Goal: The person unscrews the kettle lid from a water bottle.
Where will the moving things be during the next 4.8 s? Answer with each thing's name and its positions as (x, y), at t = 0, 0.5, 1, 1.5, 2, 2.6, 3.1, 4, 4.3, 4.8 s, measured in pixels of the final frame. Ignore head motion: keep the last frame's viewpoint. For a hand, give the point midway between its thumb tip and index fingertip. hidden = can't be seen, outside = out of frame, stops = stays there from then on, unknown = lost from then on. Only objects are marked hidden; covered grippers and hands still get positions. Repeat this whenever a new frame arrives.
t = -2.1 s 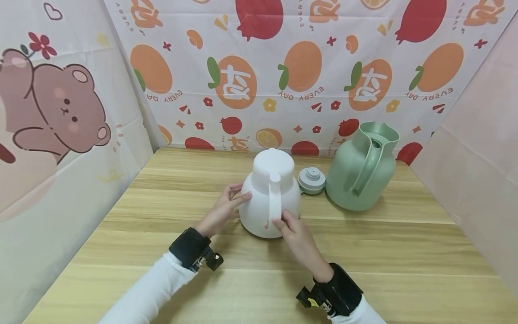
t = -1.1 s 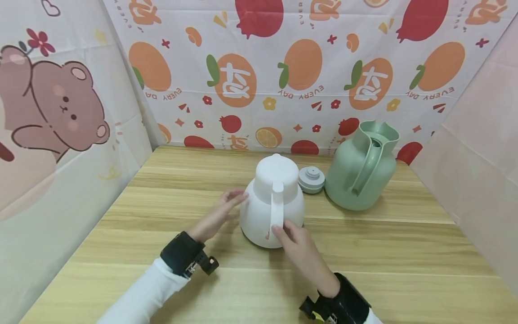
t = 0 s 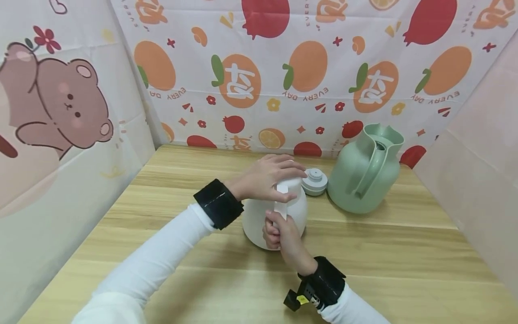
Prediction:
left hand: (287, 187) (289, 185) (292, 182) (290, 183) (286, 182) (290, 178) (287, 177) (282, 173) stops

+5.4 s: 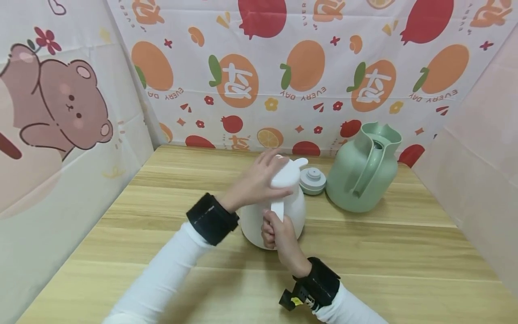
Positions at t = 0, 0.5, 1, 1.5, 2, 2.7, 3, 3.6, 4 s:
left hand: (276, 175) (274, 176) (276, 175) (270, 174) (272, 175) (264, 181) stops

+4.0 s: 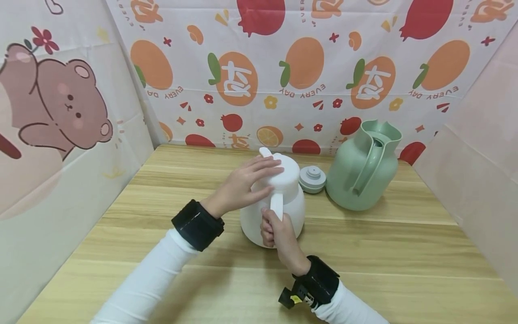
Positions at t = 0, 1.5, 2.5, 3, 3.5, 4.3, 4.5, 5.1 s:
left hand: (264, 179) (268, 180) (263, 180) (264, 180) (260, 180) (282, 172) (283, 173) (282, 160)

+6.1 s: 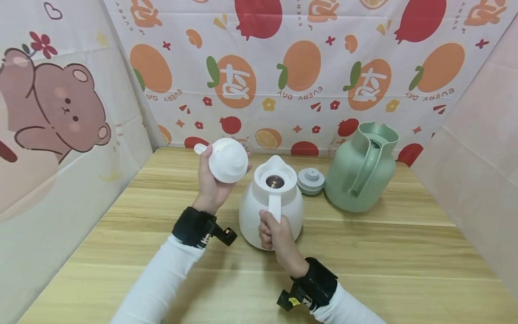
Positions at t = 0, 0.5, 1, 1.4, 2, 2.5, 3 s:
white kettle lid: (228, 160) (213, 178) (211, 196) (213, 206) (217, 208) stops
left hand: (207, 141) (187, 163) (182, 185) (182, 197) (180, 201) (184, 204) unknown

